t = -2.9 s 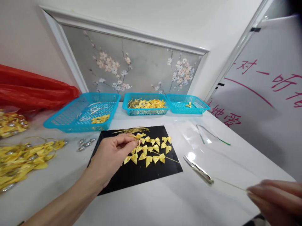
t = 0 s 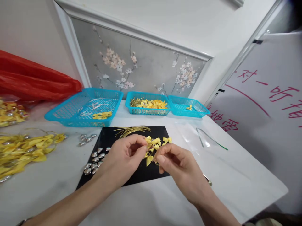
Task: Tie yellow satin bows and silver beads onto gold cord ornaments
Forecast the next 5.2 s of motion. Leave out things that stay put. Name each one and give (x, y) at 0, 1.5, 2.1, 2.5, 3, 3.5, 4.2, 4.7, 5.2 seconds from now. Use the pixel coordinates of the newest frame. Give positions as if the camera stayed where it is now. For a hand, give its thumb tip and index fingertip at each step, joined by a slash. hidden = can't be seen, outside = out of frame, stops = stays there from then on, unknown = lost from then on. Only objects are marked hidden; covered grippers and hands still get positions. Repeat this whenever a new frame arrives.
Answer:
yellow satin bow with silver bead and gold loop: (149, 147) (152, 148) (155, 148) (154, 147) (157, 149) (150, 148) (147, 147) (154, 148) (160, 153)
metal thread snips: (207, 180) (207, 180) (207, 180) (207, 180) (207, 180) (207, 180) (207, 180) (198, 168) (196, 157)
gold cord tail: (155, 158) hidden hidden hidden hidden hidden hidden (171, 161) (171, 165)
left hand: (150, 147)/(150, 151) (153, 153)/(151, 158) (160, 151)/(154, 156) (156, 151)/(152, 157) (159, 152)/(157, 152) (153, 149)/(148, 150) (149, 147)/(145, 148) (154, 151)/(154, 147) (158, 154)/(159, 152)
right hand: (155, 156)/(157, 163) (176, 135)/(171, 133) (159, 148)/(158, 152) (158, 147)/(157, 152) (158, 147)/(156, 152) (184, 129)/(177, 128) (229, 121)/(227, 119) (191, 167)/(186, 164) (198, 162)/(193, 170)

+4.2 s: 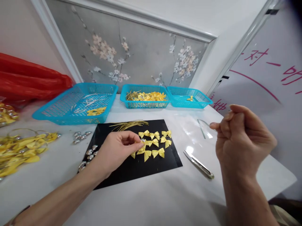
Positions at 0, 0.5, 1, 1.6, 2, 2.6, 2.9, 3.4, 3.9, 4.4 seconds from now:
yellow satin bow with silver bead and gold loop: (143, 143) (148, 144) (155, 150) (155, 149) (155, 149) (154, 149) (153, 149) (152, 148) (159, 151) (157, 159)
metal thread snips: (199, 164) (198, 163) (195, 152) (168, 156) (168, 155) (166, 154) (164, 153) (177, 147) hidden hidden
gold cord tail: hidden (167, 158) (166, 162) (163, 160) (163, 160) (162, 161) (162, 161) (161, 164) (161, 164) hidden
left hand: (145, 143)/(140, 145) (148, 148)/(149, 144) (152, 151)/(153, 149) (149, 150)/(150, 150) (149, 151)/(150, 149) (149, 151)/(150, 151) (151, 152)/(149, 150) (153, 150)/(149, 147) (162, 154)/(156, 143) (160, 153)/(158, 166)
right hand: (234, 110)/(232, 108) (190, 162)/(185, 158) (197, 156)/(193, 164) (172, 161)/(164, 151) (173, 160)/(164, 151) (171, 158)/(162, 152) (169, 156)/(160, 152) (180, 149)/(171, 142) (177, 155)/(173, 144) (167, 155)/(158, 155)

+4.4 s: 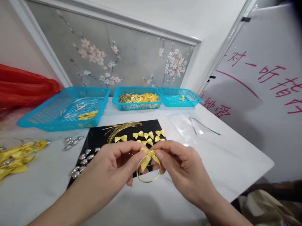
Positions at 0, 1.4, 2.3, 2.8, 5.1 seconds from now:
yellow satin bow with silver bead and gold loop: (149, 157) (154, 157) (146, 147) (137, 146) hidden
left hand: (151, 151)/(150, 164) (150, 150)/(151, 160) (152, 151)/(151, 152) (140, 142)/(140, 144) unknown
right hand: (158, 152)/(150, 154) (161, 153)/(157, 160) (157, 149)/(152, 158) (148, 143)/(137, 152) (33, 167)/outside

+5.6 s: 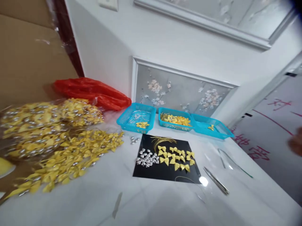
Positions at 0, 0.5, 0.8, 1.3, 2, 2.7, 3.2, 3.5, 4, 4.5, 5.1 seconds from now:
small bunch of silver beads: (134, 140) (134, 140) (134, 140) (134, 140) (134, 140) (134, 140) (133, 139) (134, 141) (135, 144) (136, 146) (137, 146)

